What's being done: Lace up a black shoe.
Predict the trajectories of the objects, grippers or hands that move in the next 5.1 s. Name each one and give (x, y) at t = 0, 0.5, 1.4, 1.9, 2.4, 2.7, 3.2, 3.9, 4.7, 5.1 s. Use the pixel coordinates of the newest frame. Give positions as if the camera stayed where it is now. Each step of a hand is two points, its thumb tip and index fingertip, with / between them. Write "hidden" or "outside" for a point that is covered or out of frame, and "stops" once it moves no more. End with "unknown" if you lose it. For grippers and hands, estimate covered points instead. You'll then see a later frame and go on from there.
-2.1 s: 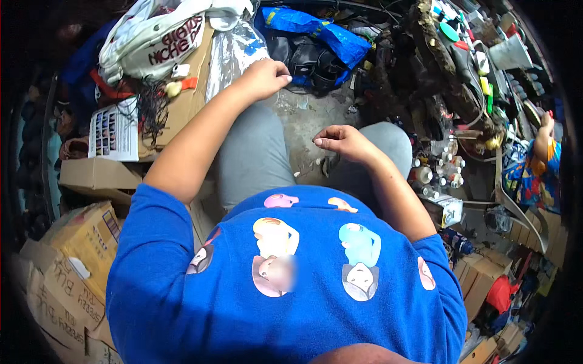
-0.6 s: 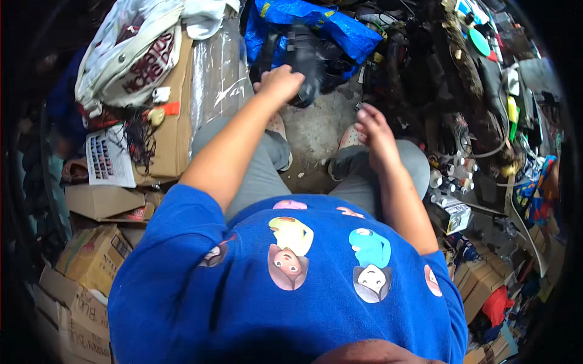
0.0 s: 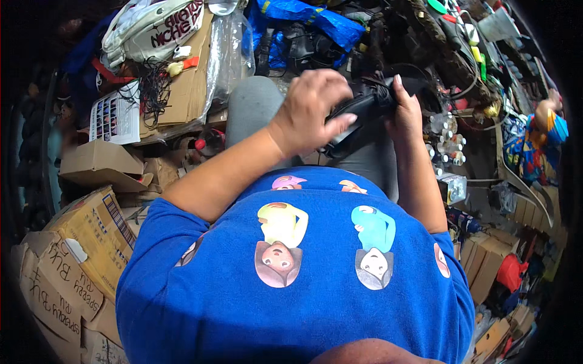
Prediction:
black leather shoe upper with lace: (366, 111) (343, 99) (326, 111) (340, 95) (351, 84) (370, 98) (372, 70) (371, 57) (384, 19) outside
left hand: (351, 126)/(346, 98) (334, 95)/(338, 82) (346, 95)/(342, 90) (333, 104)/(339, 83) (315, 81)/(350, 69) (325, 93)/(372, 94) (340, 85)/(376, 83) (338, 77)/(370, 79) (327, 35)/(357, 21) (314, 10)/outside
right hand: (397, 78)/(389, 76) (379, 91)/(376, 71) (358, 71)/(360, 66) (383, 61)/(374, 52) (444, 114)/(443, 111) (443, 116)/(443, 114) (372, 159)/(382, 150) (420, 86)/(415, 100) (387, 215)/(364, 142) (400, 105)/(394, 85)

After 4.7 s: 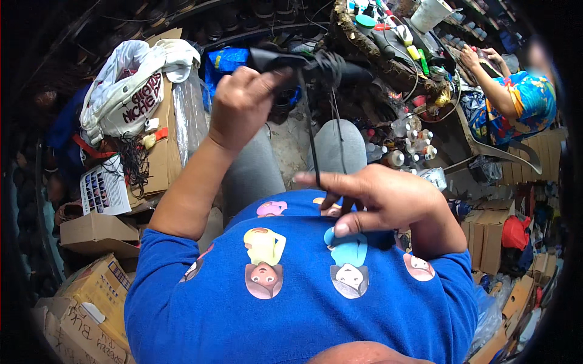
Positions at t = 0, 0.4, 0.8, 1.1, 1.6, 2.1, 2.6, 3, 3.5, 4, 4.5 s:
black leather shoe upper with lace: (305, 67) (284, 32) (268, 66) (223, 77) (308, 153) (318, 164) (314, 160) (320, 159) (319, 152) (301, 154) (304, 155)
left hand: (267, 92)/(286, 73) (249, 74)/(253, 45) (222, 95)/(246, 75) (192, 104)/(208, 82) (305, 186)/(323, 160) (316, 182)/(321, 173) (318, 138)/(312, 131) (332, 127)/(332, 123) (310, 189)/(319, 146) (298, 190)/(296, 155) (226, 172)/(220, 163)
right hand: (346, 235)/(314, 180) (339, 137)/(333, 119) (393, 97)/(381, 109) (486, 145)/(481, 143) (491, 222)/(494, 225) (337, 146)/(350, 129) (346, 152)/(344, 128) (344, 147)/(341, 136) (336, 142)/(336, 149) (313, 147)/(323, 152) (317, 146)/(327, 153)

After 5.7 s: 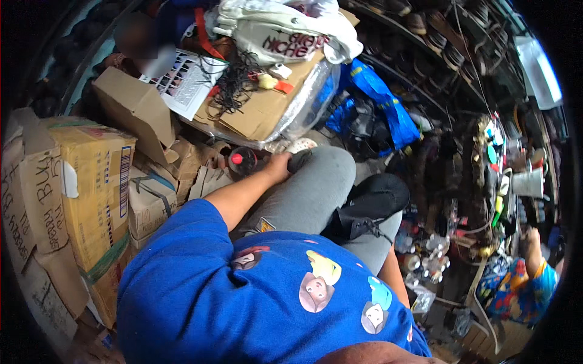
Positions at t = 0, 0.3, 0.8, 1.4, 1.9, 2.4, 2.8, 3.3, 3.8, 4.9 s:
left hand: (292, 172)/(290, 159) (296, 170)/(294, 161) (299, 168)/(298, 153) (280, 186)/(279, 189) (285, 184)/(292, 193) (290, 164)/(295, 172) (292, 162)/(297, 170) (275, 188)/(275, 193) (354, 235)/(367, 214) (350, 237)/(363, 210)
right hand: (377, 226)/(387, 221) (378, 219)/(389, 213) (380, 228)/(392, 221) (381, 252)/(369, 252) (382, 244)/(371, 242) (382, 244)/(371, 242) (382, 246)/(370, 244) (380, 258)/(367, 264) (383, 207)/(400, 197) (375, 203)/(378, 211)

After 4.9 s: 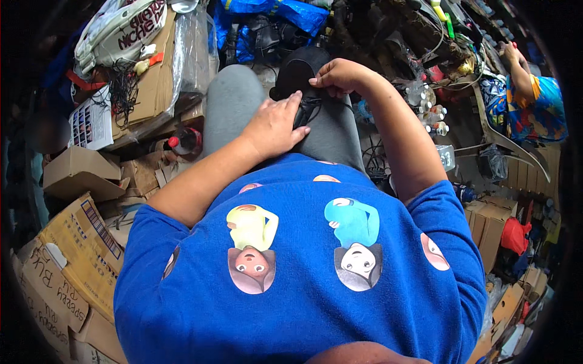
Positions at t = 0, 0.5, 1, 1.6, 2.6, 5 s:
black leather shoe upper with lace: (299, 88) (305, 84) (307, 101) (313, 84) (296, 99) hidden
left hand: (305, 129)/(298, 97) (305, 130)/(306, 117) (250, 147)/(245, 138) (307, 132)/(320, 84) (307, 97)/(312, 91) unknown
right hand: (306, 83)/(318, 89) (311, 85)/(324, 83) (322, 85)/(333, 83) (323, 84)/(335, 83) (321, 109)/(323, 99) unknown

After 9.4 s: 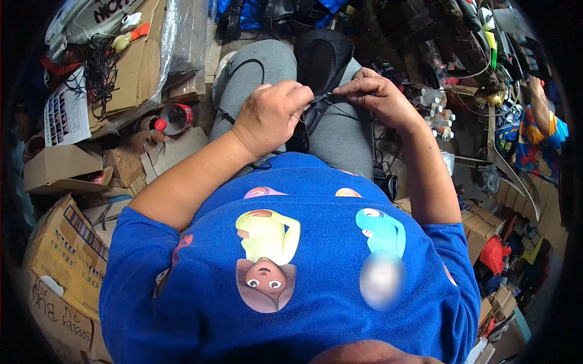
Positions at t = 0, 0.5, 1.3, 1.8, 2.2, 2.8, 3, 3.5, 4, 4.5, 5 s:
left hand: (304, 106)/(306, 97) (303, 106)/(305, 98) (257, 102)/(269, 95) (272, 98)/(280, 92) (291, 85)/(311, 82) (294, 91)/(311, 88) (291, 92)/(306, 88) (292, 96)/(303, 89) (311, 94)/(311, 88) (298, 90)/(304, 83) (301, 87)/(314, 84)
right hand: (349, 101)/(335, 91) (351, 103)/(339, 93) (342, 118)/(329, 101) (345, 117)/(332, 100) (360, 108)/(338, 96) (352, 106)/(337, 95) (350, 106)/(336, 93) (345, 112)/(334, 96) (334, 104)/(333, 91) (352, 101)/(358, 95) (376, 97)/(379, 88)

